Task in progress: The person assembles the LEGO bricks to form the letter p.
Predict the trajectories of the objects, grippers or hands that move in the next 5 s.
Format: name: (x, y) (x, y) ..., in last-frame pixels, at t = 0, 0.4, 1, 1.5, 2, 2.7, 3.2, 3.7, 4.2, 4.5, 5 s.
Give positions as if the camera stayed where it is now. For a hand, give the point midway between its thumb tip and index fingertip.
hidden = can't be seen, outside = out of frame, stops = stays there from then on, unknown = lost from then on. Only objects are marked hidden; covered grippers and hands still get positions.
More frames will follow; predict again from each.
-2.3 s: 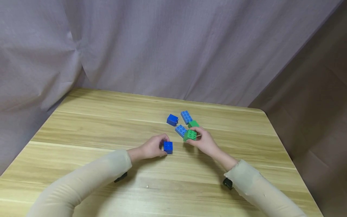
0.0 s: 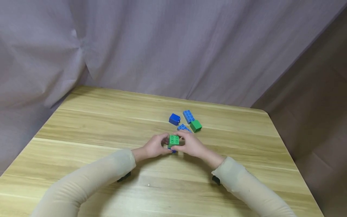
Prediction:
light blue flat brick: (183, 128) (183, 128) (183, 128) (183, 128) (183, 128) (185, 130) (185, 131) (185, 134) (185, 134) (188, 134) (192, 131)
right hand: (177, 140) (176, 139) (177, 140) (179, 141) (179, 141) (190, 131) (192, 131) (193, 133) (190, 133) (193, 133) (197, 131)

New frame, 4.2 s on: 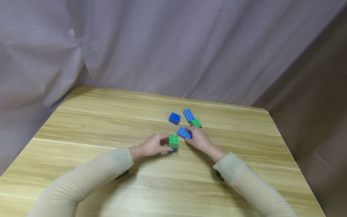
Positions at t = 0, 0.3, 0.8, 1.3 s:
light blue flat brick: (184, 133) (187, 133) (191, 130) (192, 129)
right hand: (190, 133) (193, 133) (197, 130) (197, 129)

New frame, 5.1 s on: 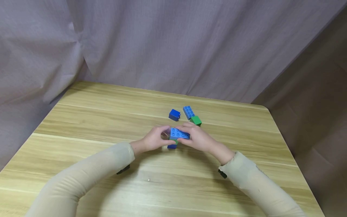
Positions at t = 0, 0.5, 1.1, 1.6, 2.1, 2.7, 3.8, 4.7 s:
right hand: (182, 133) (177, 132) (178, 133) (185, 134) (186, 134) (193, 135) (201, 121) (205, 117)

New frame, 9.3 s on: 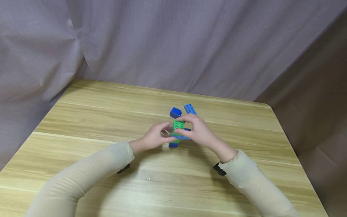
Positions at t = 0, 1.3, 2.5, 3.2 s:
right hand: (180, 126) (183, 127) (183, 127) (193, 116)

